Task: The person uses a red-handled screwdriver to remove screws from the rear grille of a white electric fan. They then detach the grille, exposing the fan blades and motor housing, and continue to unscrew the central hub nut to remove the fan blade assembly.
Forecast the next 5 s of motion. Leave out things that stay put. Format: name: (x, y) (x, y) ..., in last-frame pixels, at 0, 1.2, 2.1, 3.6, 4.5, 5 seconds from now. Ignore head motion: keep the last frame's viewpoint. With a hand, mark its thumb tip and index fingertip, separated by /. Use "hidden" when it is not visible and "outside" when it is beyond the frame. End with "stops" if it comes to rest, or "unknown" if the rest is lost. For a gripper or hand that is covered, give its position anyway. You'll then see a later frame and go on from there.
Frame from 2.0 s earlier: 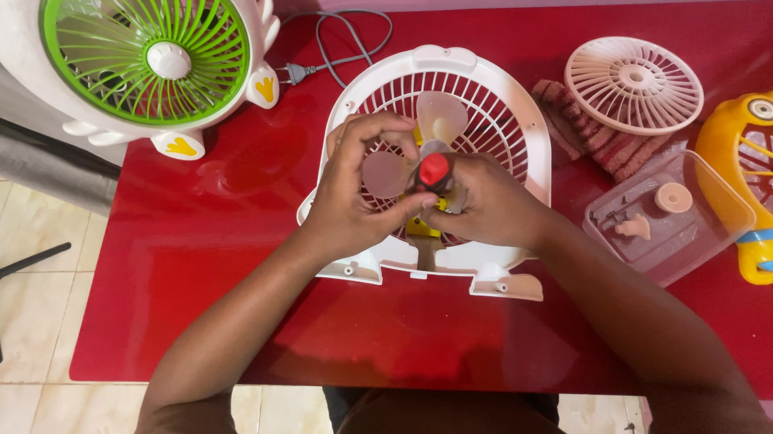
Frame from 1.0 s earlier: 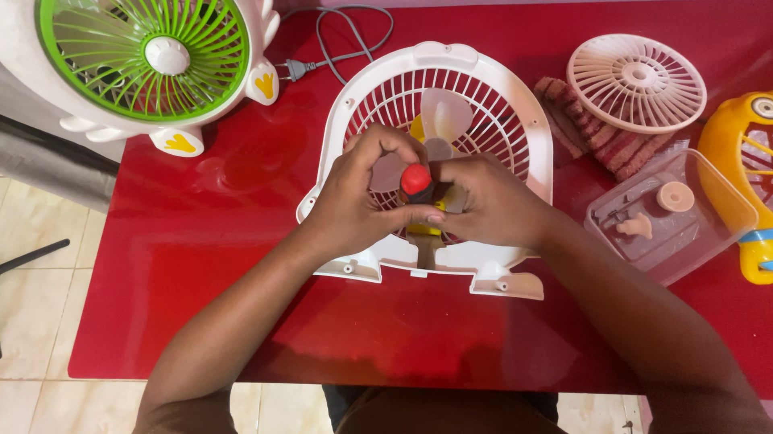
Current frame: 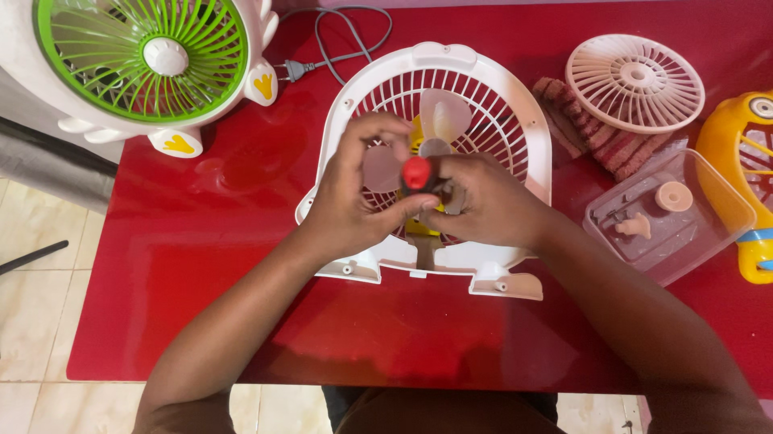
red and black screwdriver: (419, 180) (430, 179) (426, 184) (392, 213) (382, 198) (372, 172)
left hand: (435, 206)/(407, 122) (432, 205)/(395, 125) (427, 210)/(439, 155) (408, 241)/(394, 179) (387, 213)/(394, 155) (394, 202)/(372, 139)
right hand: (421, 221)/(418, 193) (418, 221)/(413, 195) (419, 218)/(415, 205) outside (744, 113)/outside (429, 242)/(407, 165)

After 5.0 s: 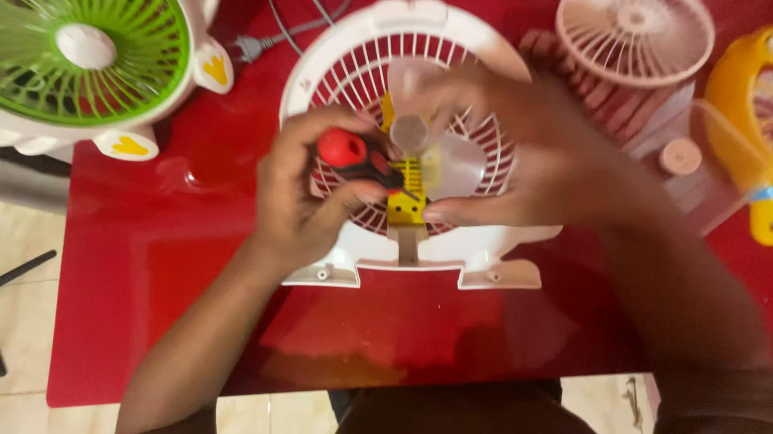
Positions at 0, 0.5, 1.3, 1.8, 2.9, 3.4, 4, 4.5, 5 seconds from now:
red and black screwdriver: (366, 162) (395, 178) (408, 188) (405, 192) (526, 46) (602, 17) (515, 133) (442, 232) (419, 251)
white fan housing with blades and yellow motor: (413, 147) (413, 147) (413, 147) (413, 147) (410, 152) (423, 132) (422, 132) (424, 249) (424, 248)
left hand: (392, 192)/(364, 126) (421, 219)/(413, 147) (417, 208)/(438, 175) (418, 227)/(424, 175) (324, 104)/(298, 96) (311, 79)/(280, 56) (311, 83)/(283, 54) (373, 152)/(367, 124) (377, 152)/(374, 126)
right hand: (432, 231)/(404, 152) (411, 223)/(390, 174) (413, 223)/(410, 187) (410, 225)/(410, 192) (510, 108)/(549, 91) (553, 70)/(579, 75) (600, 52)/(608, 51) (431, 286)/(420, 245) (403, 304)/(396, 267)

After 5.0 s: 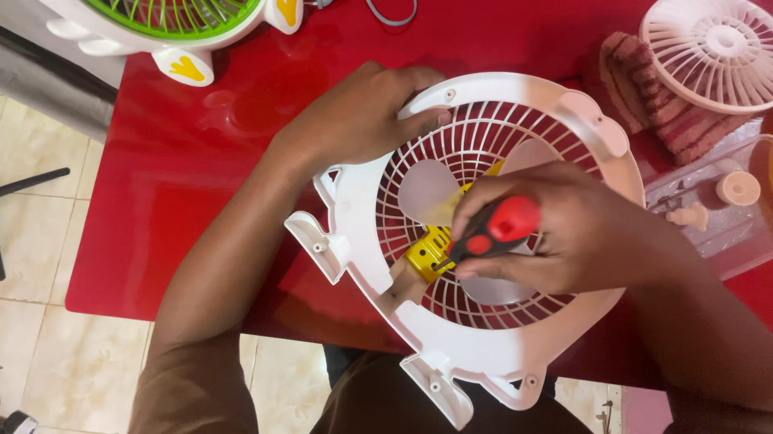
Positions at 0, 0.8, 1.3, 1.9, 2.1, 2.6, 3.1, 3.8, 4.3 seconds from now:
red and black screwdriver: (492, 230) (434, 261) (440, 243) (420, 195) (414, 197) (412, 191) (428, 162) (414, 163) (417, 145)
white fan housing with blades and yellow motor: (477, 229) (490, 220) (459, 234) stops
left hand: (447, 121)/(444, 93) (421, 126)/(431, 82) (438, 265)/(474, 236) (416, 213)/(437, 183) (414, 215)/(432, 188) (444, 213)/(398, 178) (435, 185)/(441, 150) (439, 191)/(432, 138) (430, 185)/(412, 130)
right hand: (466, 282)/(464, 243) (446, 280)/(420, 253) (443, 257)/(438, 239) (422, 223)/(424, 199) (419, 229)/(429, 204) (414, 229)/(413, 214) (414, 203)/(422, 180) (417, 203)/(408, 144) (383, 166)/(420, 123)

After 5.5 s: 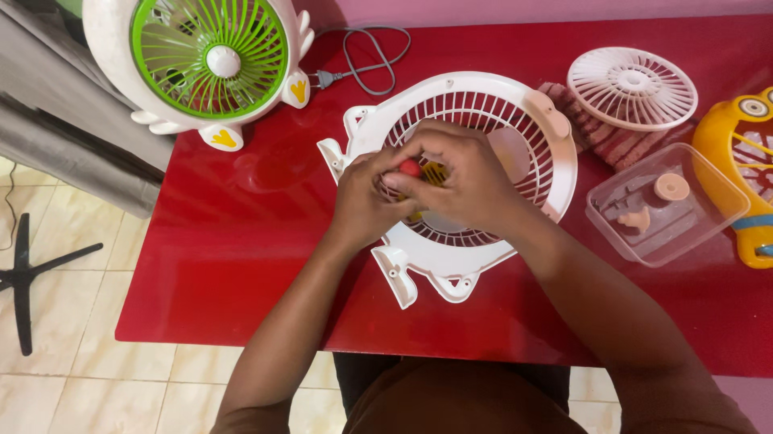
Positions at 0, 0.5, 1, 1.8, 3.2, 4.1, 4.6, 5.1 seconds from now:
red and black screwdriver: (409, 170) (418, 162) hidden hidden (422, 177) (422, 179) (410, 185) (395, 168)
left hand: (418, 198)/(414, 161) (421, 198)/(411, 153) (415, 193)/(414, 161) (426, 195)/(410, 155) (433, 206)/(417, 168) (435, 206)/(419, 159) (431, 206)/(419, 163) (421, 189)/(408, 169)
right hand: (390, 181)/(397, 164) (397, 166)/(390, 164) (401, 165)/(370, 153) (397, 163)/(372, 140) (416, 148)/(377, 154) (416, 151)/(397, 105) (406, 161)/(384, 123) (401, 177)/(395, 150)

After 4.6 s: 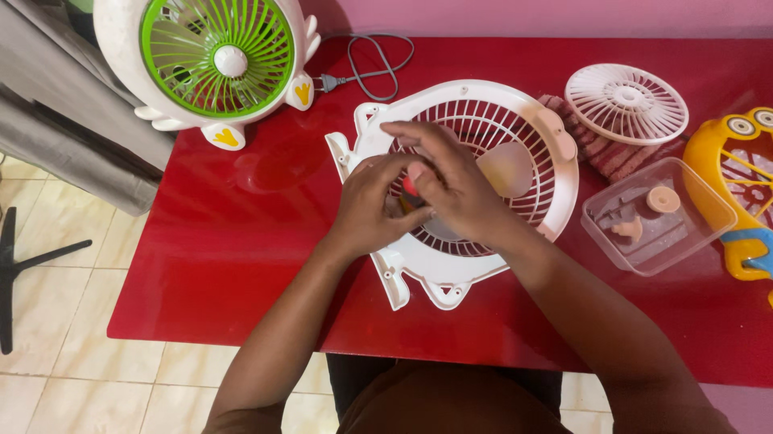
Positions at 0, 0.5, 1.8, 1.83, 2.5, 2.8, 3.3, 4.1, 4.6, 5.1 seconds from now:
red and black screwdriver: (412, 188) (398, 171) (422, 150) (421, 150) (409, 165) (435, 141) (494, 110) (458, 184) (461, 185) (449, 193)
white fan housing with blades and yellow motor: (459, 184) (459, 184) (459, 184) (459, 184) (459, 184) (459, 184) (452, 174) (448, 218) stops
left hand: (431, 210)/(421, 168) (422, 193)/(410, 173) (417, 180)/(409, 163) (417, 179)/(409, 163) (420, 189)/(402, 165) (429, 188)/(408, 167) (422, 212)/(404, 215) (363, 167)/(336, 156) (375, 173)/(366, 131) (371, 190)/(362, 129)
right hand: (410, 165)/(390, 127) (404, 180)/(399, 153) (407, 179)/(404, 129) (408, 179)/(404, 132) (400, 193)/(404, 164) (420, 170)/(433, 139) (482, 136)/(491, 112) (455, 211)/(445, 179) (463, 211)/(449, 182) (447, 226)/(447, 193)

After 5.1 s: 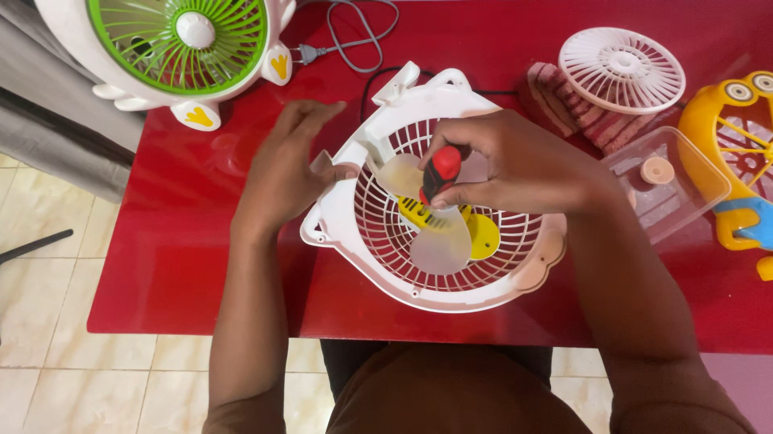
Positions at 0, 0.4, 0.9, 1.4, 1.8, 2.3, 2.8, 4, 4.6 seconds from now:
red and black screwdriver: (440, 175) (442, 179) (434, 175) (432, 160) (422, 174) (434, 170) (428, 176) (447, 171) (438, 169)
left hand: (356, 172)/(344, 105) (426, 218)/(442, 176) (422, 204)/(436, 173) (432, 195)/(445, 163) (434, 217)/(441, 159) (433, 204)/(438, 171) (439, 215)/(422, 168) (443, 206)/(428, 164) (441, 203)/(423, 153)
right hand: (438, 211)/(438, 175) (446, 215)/(440, 178) (421, 205)/(453, 156) (420, 190)/(447, 153) (421, 202)/(420, 165) (422, 196)/(429, 156) (437, 187)/(421, 157) (432, 204)/(414, 178) (415, 209)/(406, 171)

